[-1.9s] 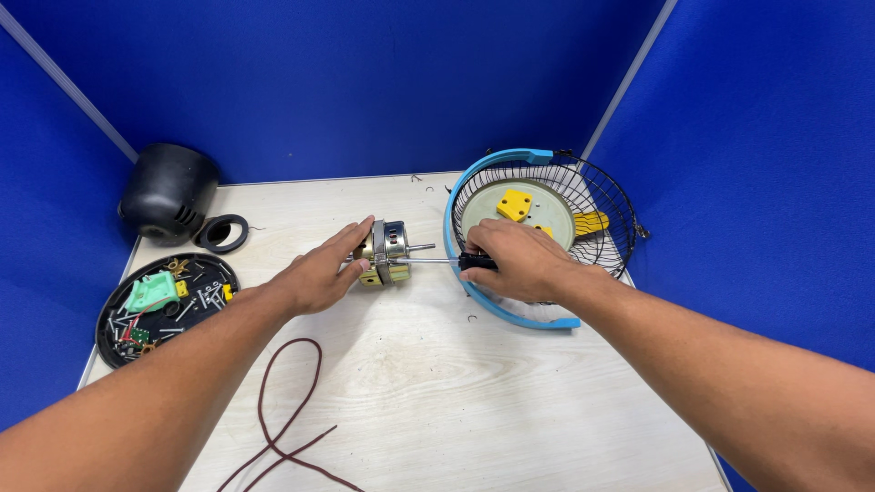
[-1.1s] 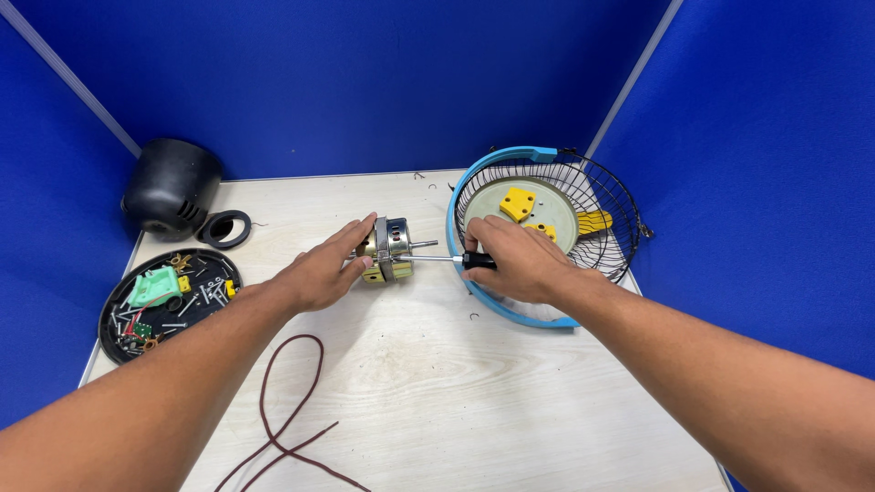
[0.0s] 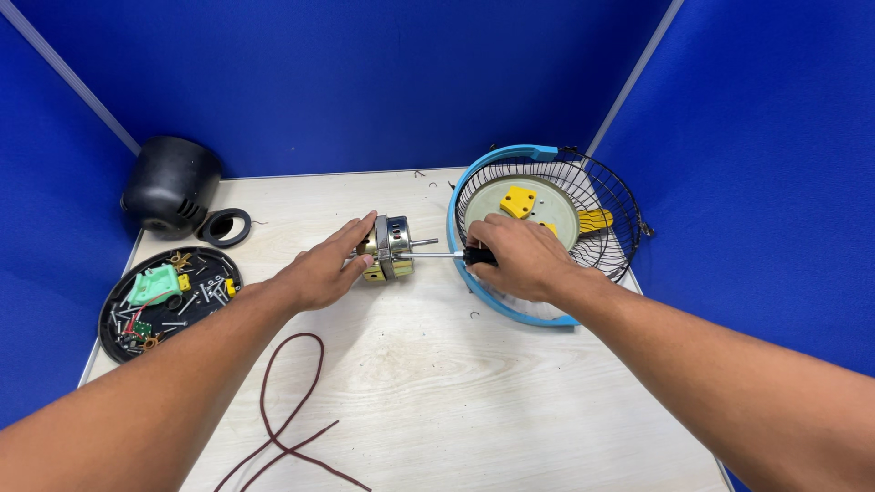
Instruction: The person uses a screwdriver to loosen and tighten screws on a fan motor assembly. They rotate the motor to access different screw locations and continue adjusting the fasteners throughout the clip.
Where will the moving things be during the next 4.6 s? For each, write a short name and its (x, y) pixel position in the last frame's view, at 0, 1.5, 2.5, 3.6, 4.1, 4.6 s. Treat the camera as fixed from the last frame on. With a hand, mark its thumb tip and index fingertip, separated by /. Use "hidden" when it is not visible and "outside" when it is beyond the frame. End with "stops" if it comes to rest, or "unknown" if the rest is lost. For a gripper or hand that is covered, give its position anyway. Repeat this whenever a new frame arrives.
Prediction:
left hand: (368, 259)/(372, 216) (369, 260)/(371, 215) (369, 258)/(373, 214) (371, 258)/(366, 215) (379, 258)/(353, 233) (368, 249)/(360, 218)
right hand: (476, 271)/(482, 256) (477, 272)/(482, 255) (481, 259)/(483, 251) (491, 256)/(491, 253) (467, 259)/(483, 262) (469, 253)/(480, 254)

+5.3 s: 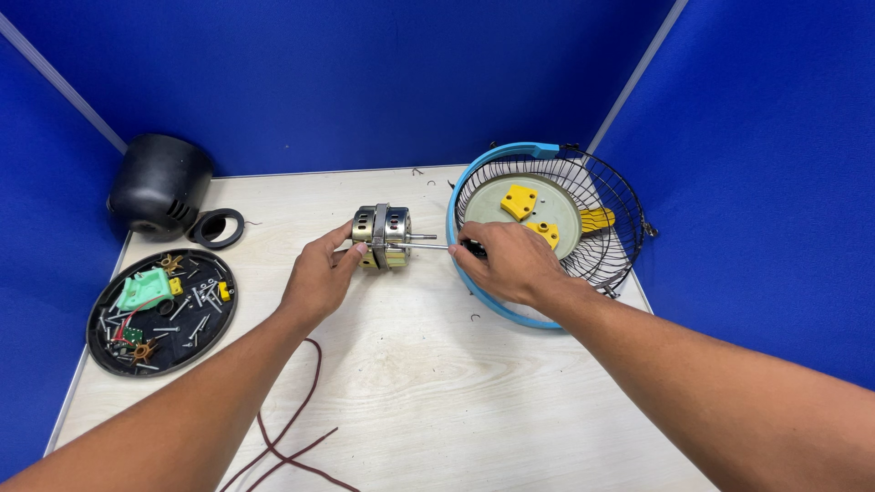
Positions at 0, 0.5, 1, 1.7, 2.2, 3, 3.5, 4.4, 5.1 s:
left hand: (360, 249)/(354, 224) (359, 249)/(355, 224) (360, 248)/(358, 227) (359, 247)/(358, 226) (357, 247)/(357, 228) (359, 244)/(357, 242) (354, 238)/(351, 242) (356, 243)/(352, 244) (353, 234)/(341, 233)
right hand: (457, 251)/(466, 252) (475, 263)/(468, 241) (476, 260)/(475, 239) (475, 256)/(474, 247) (476, 257)/(475, 255) (479, 258)/(476, 247) (463, 262)/(468, 263) (446, 266)/(463, 266) (455, 261)/(462, 247)

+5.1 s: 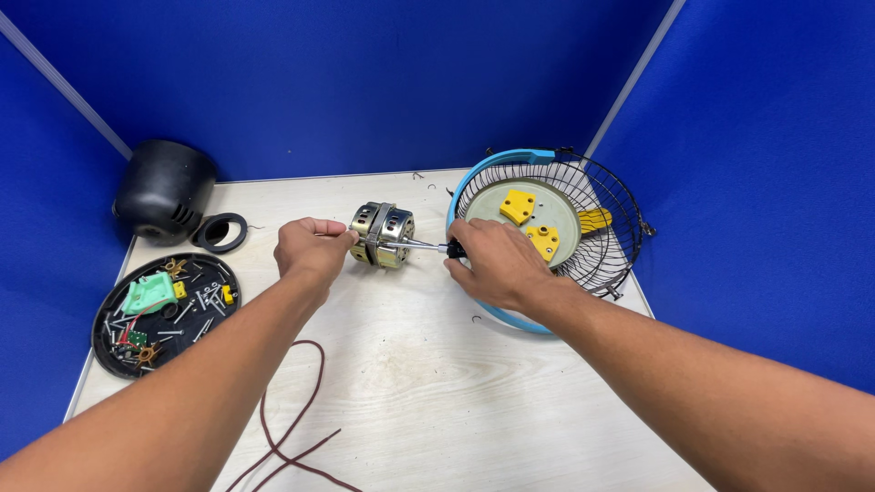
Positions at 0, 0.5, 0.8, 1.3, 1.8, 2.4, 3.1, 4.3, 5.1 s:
black-handled screwdriver: (443, 247) (444, 253) (451, 257) (462, 247) (382, 246) (394, 248) (326, 284) (382, 279) (417, 257)
left hand: (353, 238)/(342, 237) (347, 249)/(338, 246) (350, 253)/(352, 250) (358, 251)/(363, 246) (336, 292)/(348, 271) (317, 256)/(332, 251) (329, 260)/(336, 264) (235, 279)/(232, 277) (384, 286)/(354, 209)
right hand: (454, 264)/(461, 250) (465, 263)/(461, 251) (474, 278)/(472, 261) (474, 265)/(477, 251) (396, 261)/(397, 246) (418, 256)/(413, 243) (341, 294)/(341, 284) (388, 293)/(398, 276) (402, 275)/(418, 239)

